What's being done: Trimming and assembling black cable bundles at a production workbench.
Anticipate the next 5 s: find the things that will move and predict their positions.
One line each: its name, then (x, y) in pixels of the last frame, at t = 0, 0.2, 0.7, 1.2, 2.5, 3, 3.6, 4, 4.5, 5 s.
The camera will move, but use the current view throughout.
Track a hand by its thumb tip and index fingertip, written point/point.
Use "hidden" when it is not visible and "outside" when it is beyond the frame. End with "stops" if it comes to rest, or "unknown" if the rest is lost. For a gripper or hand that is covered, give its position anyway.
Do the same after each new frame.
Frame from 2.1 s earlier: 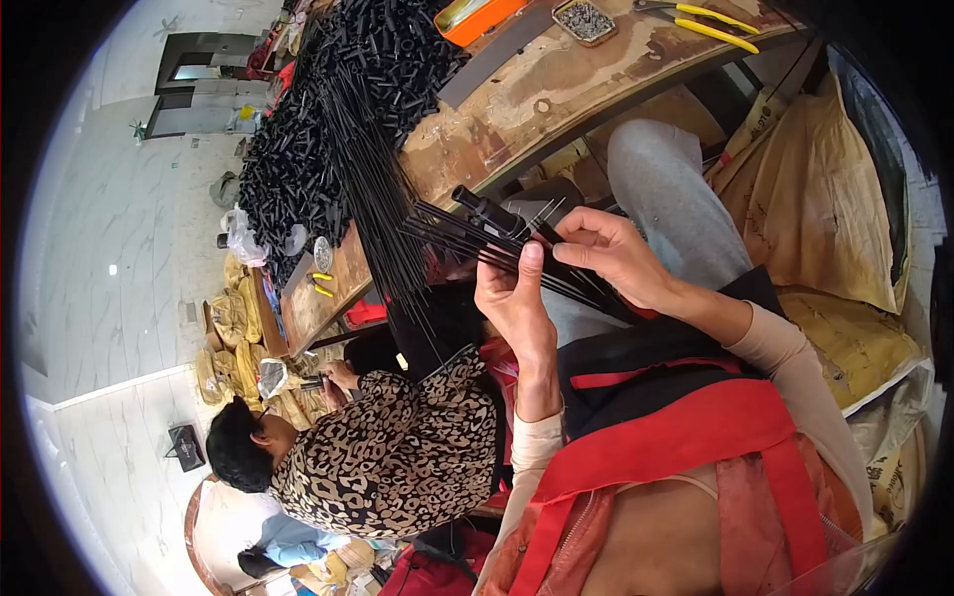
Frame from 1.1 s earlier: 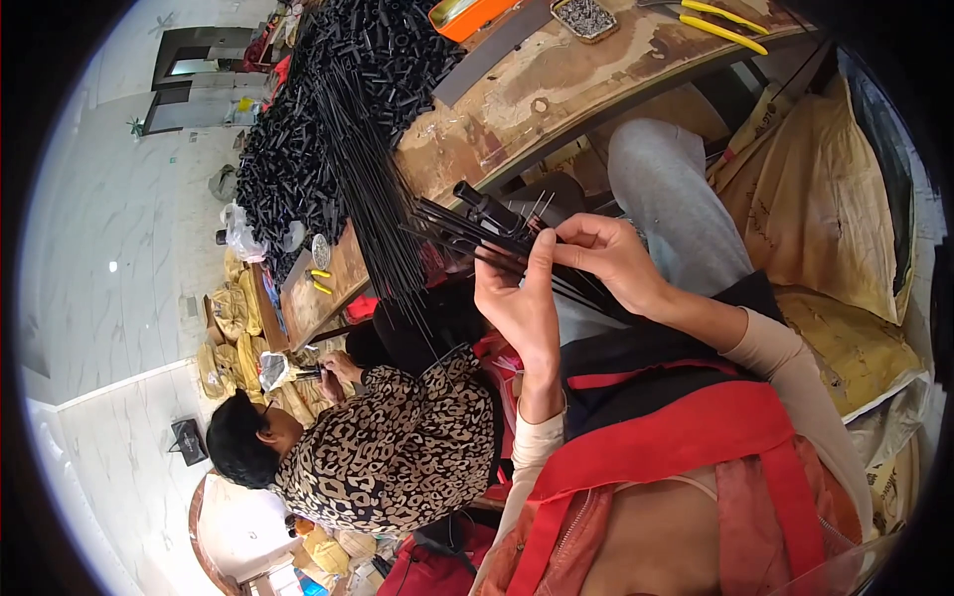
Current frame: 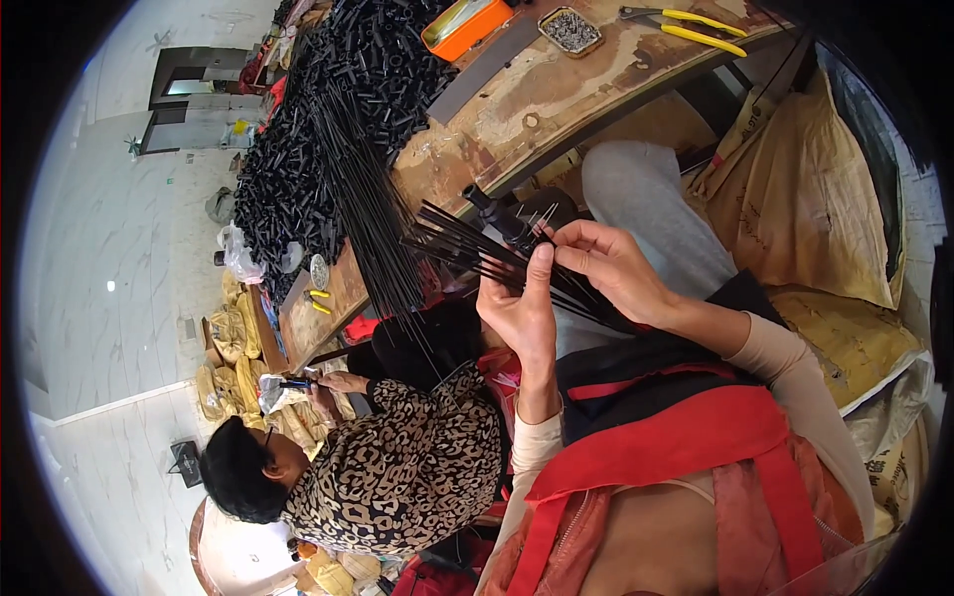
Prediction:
bundle of black umbrella ribs with plastic hubs: (555, 279) (552, 283) (553, 284) (550, 286) (557, 286) (557, 249) (534, 277) (541, 282) stops
yellow-handled cutting pliers: (686, 27) (686, 27) (686, 27) (686, 27) (686, 27) (665, 10) (645, 206) (604, 295) (593, 290) (577, 286)
left hand: (544, 245)/(525, 232) (542, 248)/(526, 232) (541, 250)/(527, 231) (547, 251)/(525, 235) (552, 258)/(561, 253) (561, 221)/(581, 226) (546, 279)/(555, 244) (566, 272)/(573, 240) (577, 257)/(577, 227) (579, 276)/(580, 231)
right hand: (561, 256)/(550, 252) (558, 264)/(549, 257) (554, 260)/(550, 255) (556, 268)/(557, 266) (562, 268)/(532, 267) (675, 50)/(681, 26) (661, 195)/(652, 199) (671, 263)/(617, 233) (681, 250)/(624, 221) (662, 239)/(595, 220)

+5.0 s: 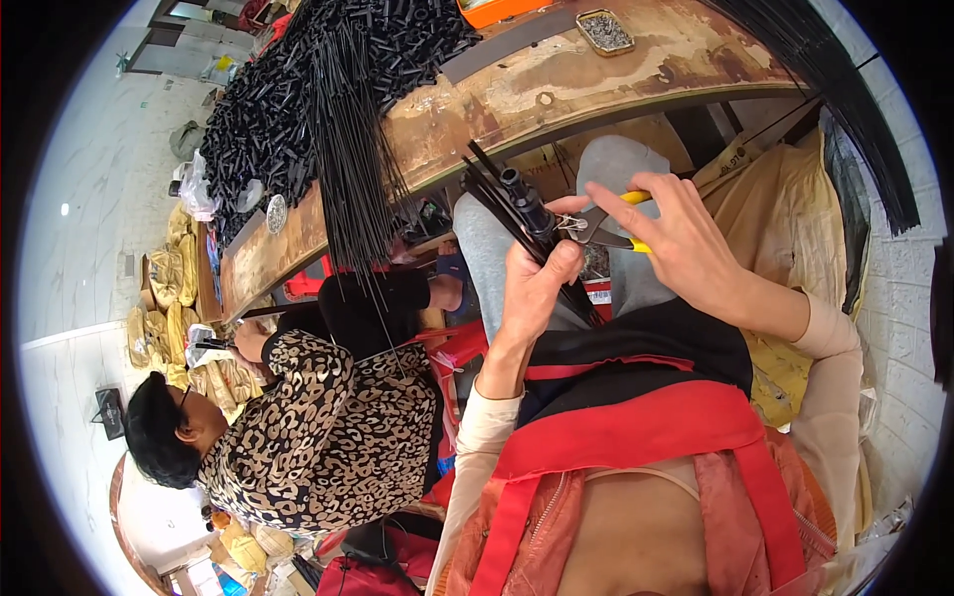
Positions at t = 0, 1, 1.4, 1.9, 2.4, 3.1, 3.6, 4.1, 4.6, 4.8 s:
bundle of black umbrella ribs with plastic hubs: (540, 243) (559, 243) (548, 241) (550, 241) (559, 234) (540, 235) stops
yellow-handled cutting pliers: (626, 223) (658, 277) (643, 268) (641, 264) (660, 238) (635, 207) (635, 211) (631, 223) (625, 213) (628, 215)
left hand: (577, 244)/(579, 204) (580, 261)/(600, 217) (571, 251)/(592, 212) (573, 254)/(583, 230) (590, 236)/(587, 248) (568, 239)/(563, 237) stops
right hand: (655, 230)/(601, 195) (667, 308)/(661, 291) (667, 319)/(652, 271) (651, 258)/(673, 309) (654, 233)/(704, 258) (662, 217)/(610, 174) (658, 212)/(617, 168) (652, 226)/(616, 179) (644, 209)/(606, 163) (647, 211)/(609, 166)

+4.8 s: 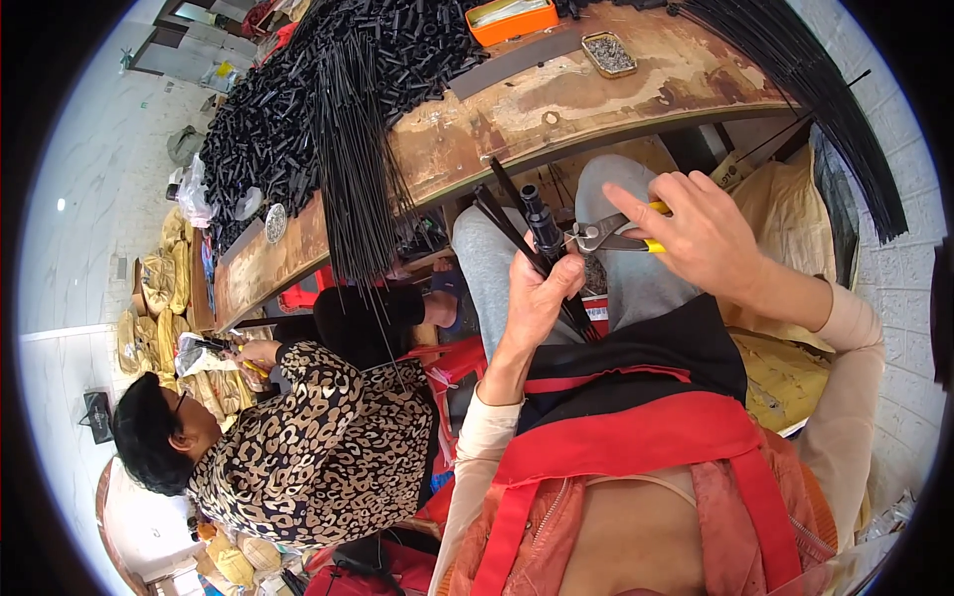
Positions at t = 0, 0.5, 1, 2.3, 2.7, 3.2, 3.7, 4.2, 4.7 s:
bundle of black umbrella ribs with plastic hubs: (546, 253) (550, 251) (548, 254) (561, 262) (548, 248) (533, 233) (554, 200) (556, 246) (560, 258)
yellow-handled cutting pliers: (642, 229) (643, 230) (639, 238) (647, 277) (641, 272) (655, 209) (608, 57) (631, 21) (658, 203)
left hand: (575, 257)/(566, 250) (581, 251)/(573, 241) (581, 252)/(583, 218) (522, 230)/(592, 239) unknown
right hand: (649, 227)/(615, 184) (650, 257)/(644, 205) (656, 266)/(642, 219) (635, 293)/(639, 285) (640, 283)/(644, 296) (643, 215)/(652, 210) (624, 55)/(621, 50) (609, 33)/(609, 40) (599, 243)/(596, 232)

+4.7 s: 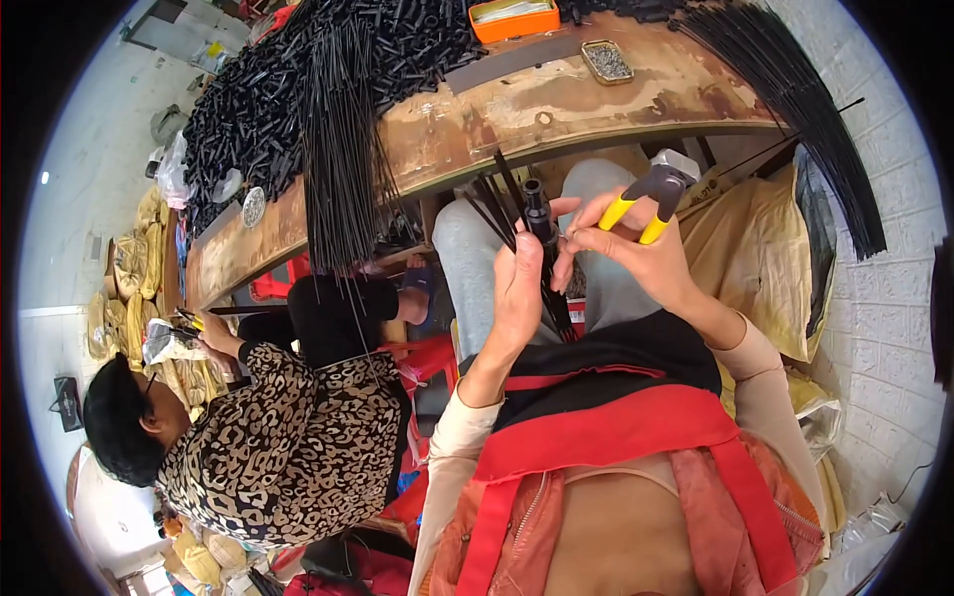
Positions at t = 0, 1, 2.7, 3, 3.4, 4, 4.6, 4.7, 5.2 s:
bundle of black umbrella ribs with plastic hubs: (544, 253) (548, 254) (542, 255) (543, 254) (554, 241) (381, 216) (722, 252) (701, 265) (578, 265)
yellow-handled cutting pliers: (644, 206) (632, 203) (636, 266) (634, 263) (652, 241) (685, 87) (675, 96) stops
left hand: (519, 229)/(568, 207) (527, 228)/(571, 207) (512, 229)/(562, 239) (514, 227)/(562, 236) (526, 218)/(578, 236) (258, 218)/(303, 157) (524, 214)/(552, 210) (543, 240)/(582, 241) (561, 246)/(562, 217)
right hand: (585, 240)/(582, 230) (585, 236)/(583, 233) (631, 279)/(631, 292) (625, 276)/(641, 295) (648, 265)/(646, 262) (669, 105)/(676, 93) (840, 284)/(860, 253) (793, 290)/(819, 237) (587, 249)/(587, 206)

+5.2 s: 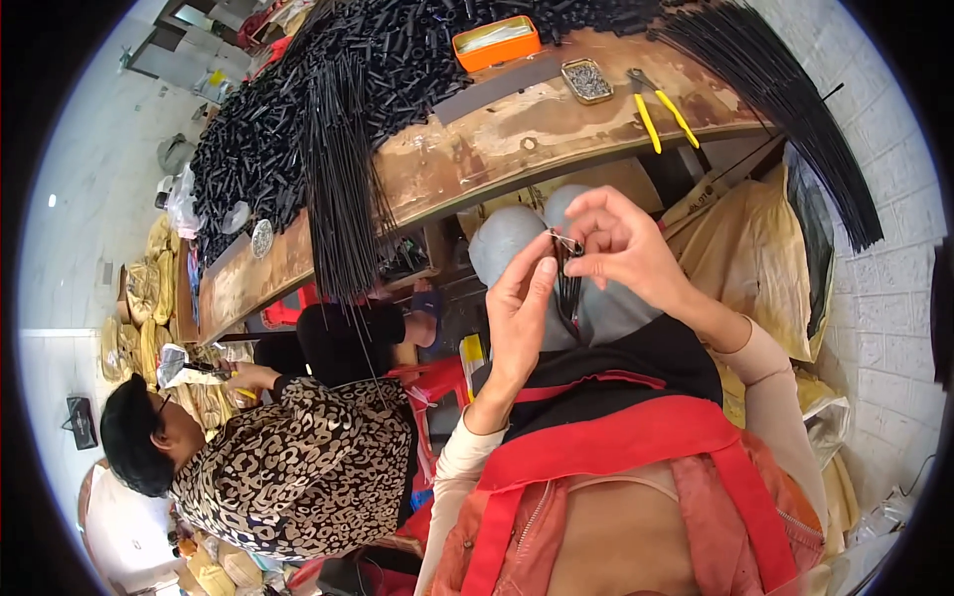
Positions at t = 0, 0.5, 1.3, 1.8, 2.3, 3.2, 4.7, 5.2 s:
bundle of black umbrella ribs with plastic hubs: (566, 283) (554, 296) (573, 306) (563, 324) (580, 301) (572, 298) (561, 228) (564, 273)
left hand: (550, 266)/(551, 237) (543, 274)/(544, 263) (566, 292)/(542, 255) (531, 276)/(531, 276) (576, 293)/(574, 268) (576, 297)/(565, 278) (574, 209)/(572, 159) (584, 245)/(585, 193)
right hand: (574, 268)/(572, 226) (571, 278)/(571, 271) (593, 271)/(589, 266) (583, 324)/(577, 305) (597, 310)/(602, 287) (596, 280)/(599, 252) (578, 147)/(569, 134) (591, 181)/(582, 171)

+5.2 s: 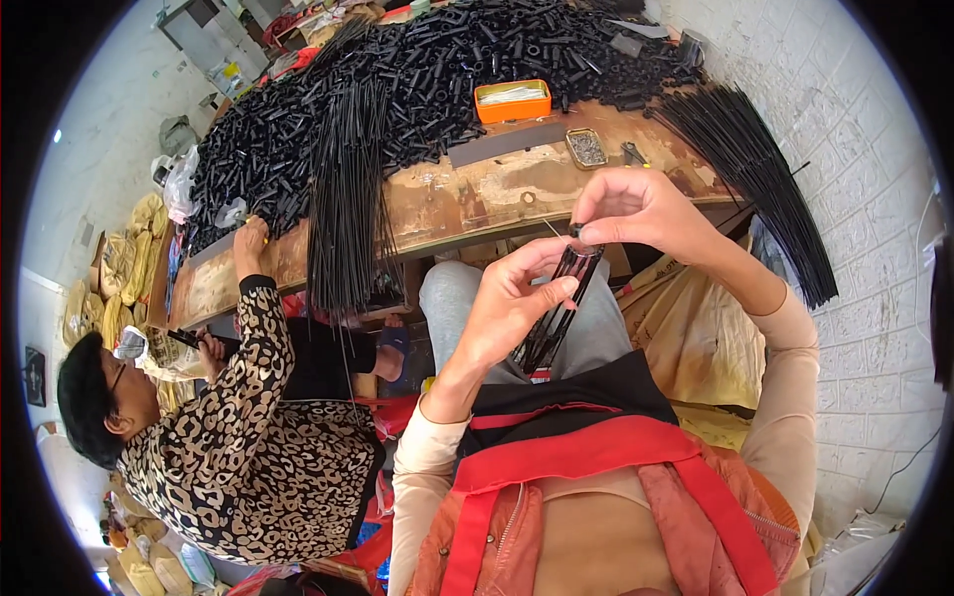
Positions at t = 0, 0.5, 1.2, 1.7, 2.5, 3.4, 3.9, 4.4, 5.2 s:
bundle of black umbrella ribs with plastic hubs: (558, 305) (560, 312) (584, 305) (619, 300) (520, 297) (496, 274) (528, 286) (528, 335) (531, 337)
yellow-handled cutting pliers: (634, 155) (634, 155) (634, 155) (634, 155) (634, 155) (634, 155) (658, 195) (590, 287) (591, 293)
left hand: (575, 285)/(581, 242) (574, 282)/(581, 252) (594, 279)/(598, 258) (621, 275)/(621, 267) (512, 244)/(483, 212) (463, 224)/(463, 207) (524, 251)/(514, 234) (547, 314)/(545, 273) (561, 328)/(554, 271)
right hand: (590, 232)/(583, 223) (592, 235)/(585, 231) (624, 275)/(634, 249) (647, 268)/(649, 241) (512, 294)/(515, 285) (578, 222)/(593, 210) (652, 191)/(647, 193) (603, 293)/(564, 258) (599, 297)/(575, 269)

